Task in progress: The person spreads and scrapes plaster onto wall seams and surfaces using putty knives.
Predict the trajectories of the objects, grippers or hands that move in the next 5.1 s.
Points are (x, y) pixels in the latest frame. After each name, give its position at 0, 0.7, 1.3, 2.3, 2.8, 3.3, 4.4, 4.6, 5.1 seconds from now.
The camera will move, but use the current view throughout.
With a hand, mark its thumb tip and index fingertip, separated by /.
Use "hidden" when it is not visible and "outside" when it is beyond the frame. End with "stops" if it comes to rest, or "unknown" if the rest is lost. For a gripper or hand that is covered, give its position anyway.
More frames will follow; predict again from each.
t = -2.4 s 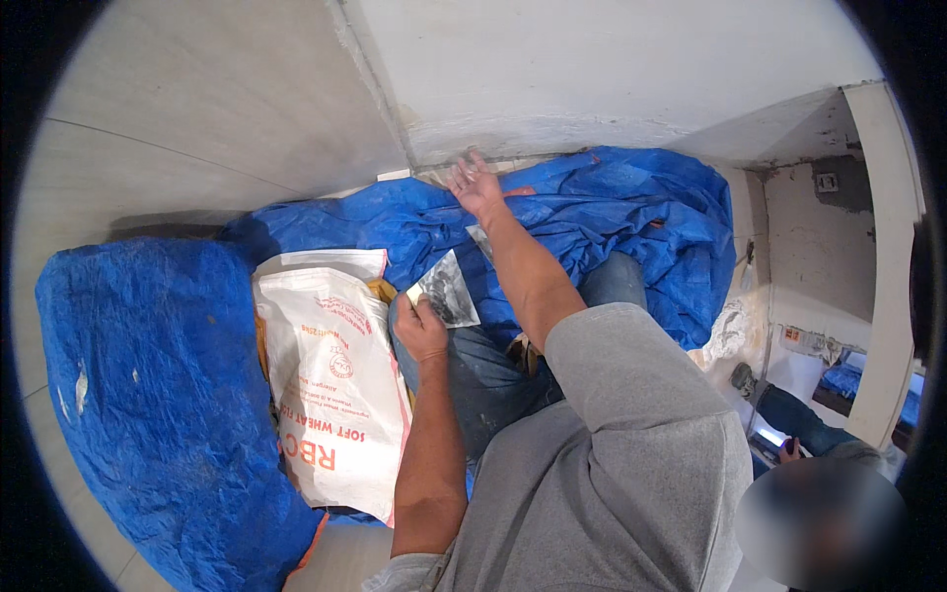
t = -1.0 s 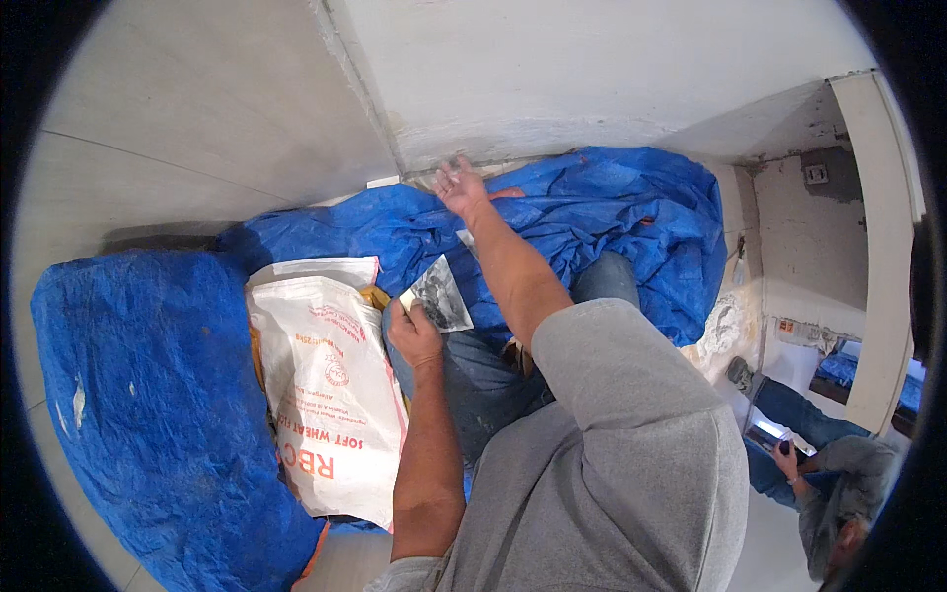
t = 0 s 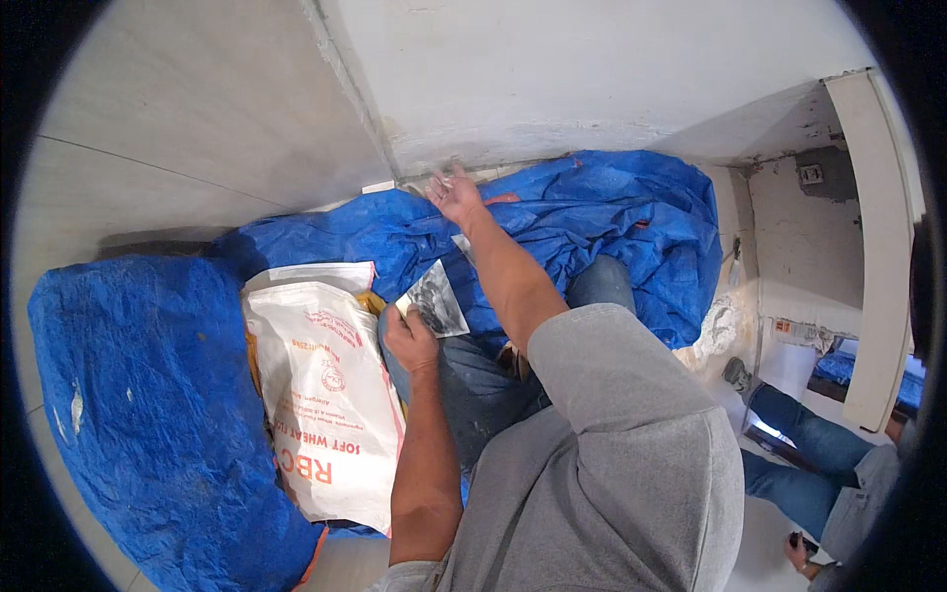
wide metal putty knife: (434, 302) (430, 295) (430, 287) (433, 291) (423, 288) (409, 278) (492, 307) (489, 302) (467, 297)
metal putty knife with pale handle: (462, 244) (462, 244) (462, 244) (474, 246) (486, 255) (638, 281) (627, 295) (630, 294) (733, 334)
left hand: (410, 307)/(409, 307) (407, 299)/(402, 298) (406, 292)/(400, 288) (405, 296)/(403, 298) (398, 293)/(393, 293) (385, 285)/(376, 278) (469, 303)/(468, 292) (466, 297)/(465, 286) (448, 296)/(445, 282)
right hand: (449, 176)/(456, 162) (512, 205)/(504, 192) (598, 277)/(618, 274) (487, 252)/(491, 232) (507, 245)/(499, 239) (648, 274)/(637, 274) (635, 287)/(623, 285) (637, 289)/(627, 285) (737, 333)/(737, 324)

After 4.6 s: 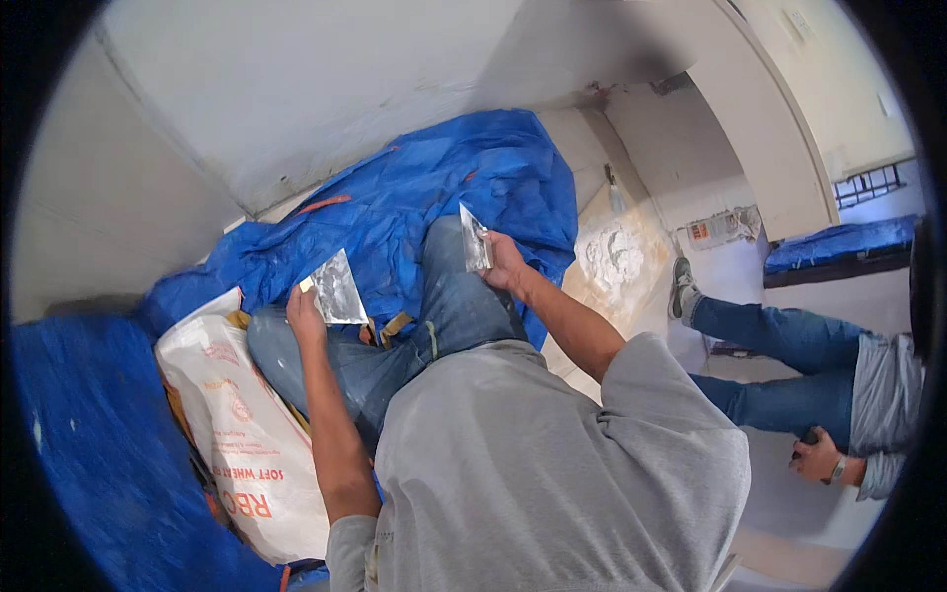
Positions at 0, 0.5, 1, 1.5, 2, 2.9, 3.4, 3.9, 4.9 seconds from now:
wide metal putty knife: (334, 290) (318, 294) (309, 296) (338, 285) (345, 272) (379, 278) (403, 264) (486, 234) (301, 261)
metal putty knife with pale handle: (475, 240) (622, 242) (620, 288) (609, 286) (592, 301) (568, 276) (616, 293) (634, 235) (383, 206)
left hand: (310, 290)/(310, 283) (297, 294)/(296, 286) (288, 292)/(290, 291) (317, 280)/(316, 277) (329, 265)/(335, 257) (363, 266)/(362, 259) (383, 255)/(387, 246) (458, 226)/(462, 223) (280, 284)/(279, 269)
right hand: (479, 232)/(468, 233) (624, 239)/(623, 232) (618, 292)/(615, 285) (610, 291)/(602, 282) (605, 304)/(603, 300) (576, 285)/(576, 277) (615, 304)/(606, 298) (632, 248)/(630, 237) (406, 219)/(394, 206)

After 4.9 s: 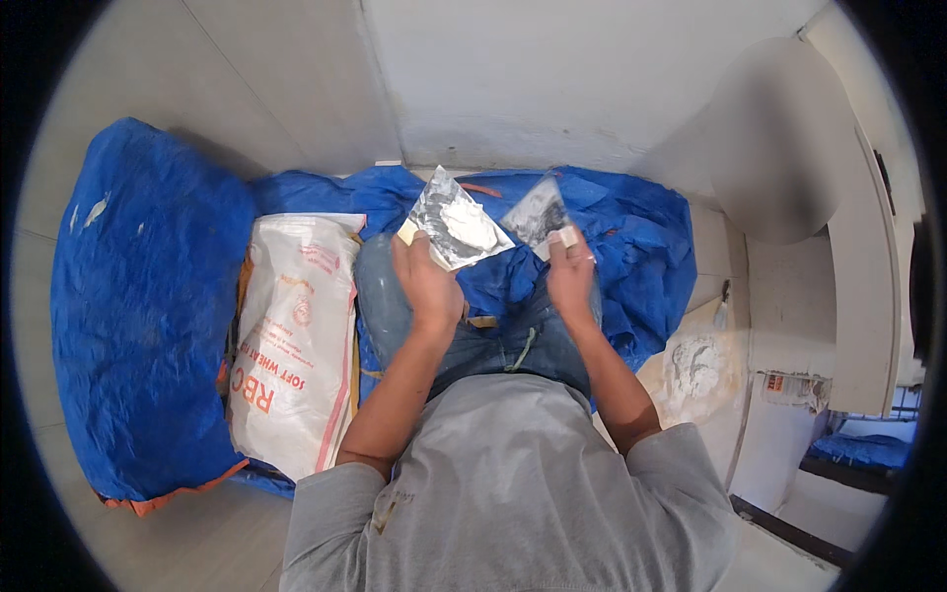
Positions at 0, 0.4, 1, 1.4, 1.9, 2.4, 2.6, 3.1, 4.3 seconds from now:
wide metal putty knife: (451, 223) (454, 226) (454, 225) (495, 260) (470, 240) (477, 256) (478, 250) (470, 226) (410, 232)
metal putty knife with pale handle: (542, 218) (526, 259) (537, 259) (570, 194) (590, 215) (528, 267) (533, 268) (527, 257) (584, 217)
left hand: (423, 232)/(428, 219) (422, 237)/(429, 228) (424, 241)/(425, 226) (463, 244)/(481, 226) (447, 224)/(466, 208) (467, 233)/(483, 221) (459, 230)/(475, 220) (444, 233)/(449, 219) (394, 224)/(411, 214)
right hand: (553, 239)/(548, 223) (531, 258)/(520, 232) (543, 261)/(531, 238) (582, 197)/(569, 174) (594, 236)/(594, 214) (563, 299)/(535, 283) (569, 291)/(543, 283) (534, 264)/(525, 228) (603, 235)/(591, 215)

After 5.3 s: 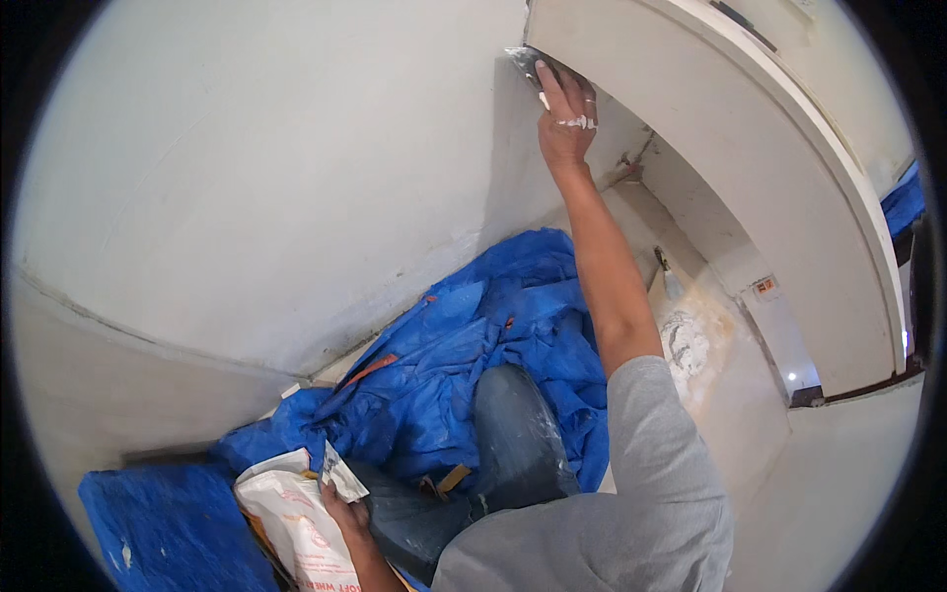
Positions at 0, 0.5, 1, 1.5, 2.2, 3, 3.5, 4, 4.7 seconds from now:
metal putty knife with pale handle: (533, 70) (523, 70) (521, 75) (509, 73) (528, 16) (504, 16) outside outside outside
right hand: (558, 98)/(545, 65) (541, 98)/(523, 64) (545, 113)/(530, 73) (520, 115)/(515, 72) (526, 47)/(541, 27) (493, 55)/(513, 28) (514, 27)/(540, 3) (496, 23)/outside (506, 32)/(534, 11)

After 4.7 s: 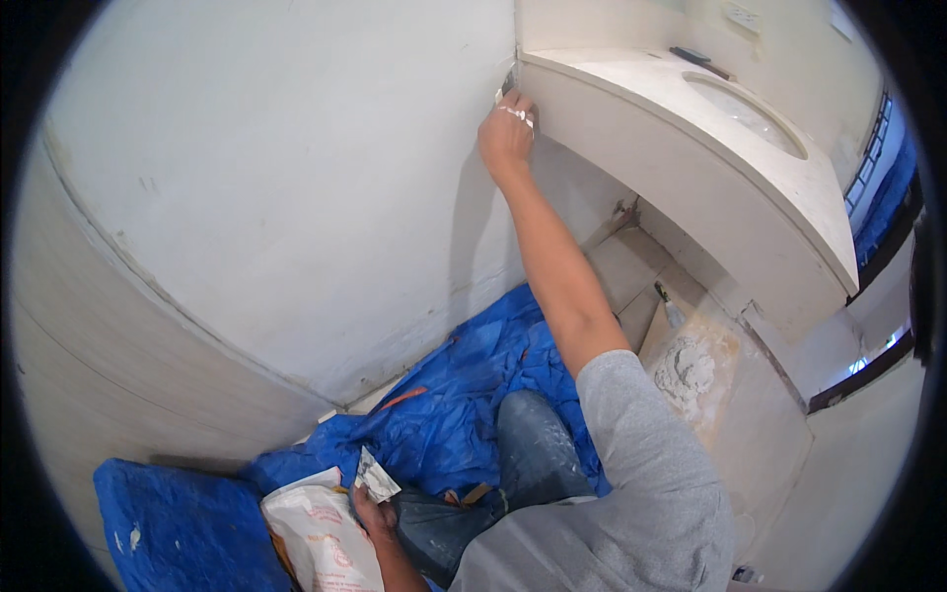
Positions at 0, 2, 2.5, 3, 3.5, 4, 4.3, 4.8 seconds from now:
metal putty knife with pale handle: (507, 86) (512, 63) (507, 50) (500, 66) (492, 50) (510, 95) (493, 128) (517, 186)
right hand: (499, 113)/(517, 94) (506, 92)/(519, 75) (490, 80)/(518, 58) (489, 100)/(503, 76) (485, 81)/(501, 58) (501, 121)/(515, 98) (488, 151)/(497, 120) (516, 200)/(513, 175)

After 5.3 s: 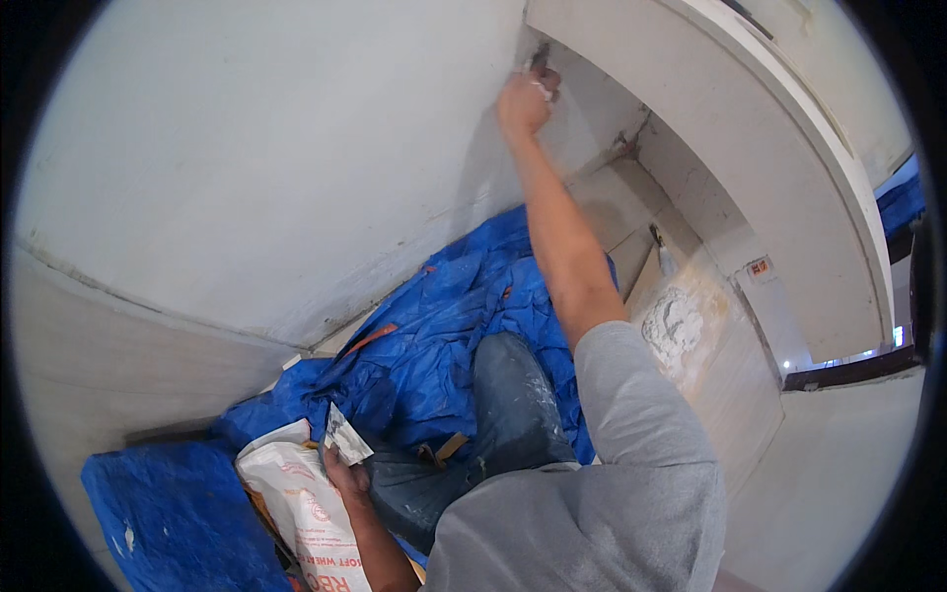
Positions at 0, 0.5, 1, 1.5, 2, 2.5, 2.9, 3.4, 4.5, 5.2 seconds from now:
wide metal putty knife: (345, 437) (344, 431) (369, 415) (358, 442) (375, 441) (337, 436) (339, 435) (340, 440) stops
metal putty knife with pale handle: (539, 61) (552, 67) (398, 351) (410, 400) (405, 474) (514, 211) (575, 81) (570, 52) (549, 83) (579, 74)
left hand: (334, 445)/(332, 429) (333, 440)/(331, 425) (354, 431)/(353, 416) (339, 456)/(338, 435) (349, 440)/(352, 423) (321, 446)/(319, 430) (325, 446)/(324, 435) stops
right hand: (521, 81)/(538, 70) (531, 76)/(537, 79) (415, 354)/(401, 334) (439, 400)/(407, 403) (440, 456)/(408, 482) (527, 230)/(525, 234) (584, 76)/(582, 77) (553, 56)/(567, 57) (533, 96)/(548, 87) (562, 73)/(571, 72)

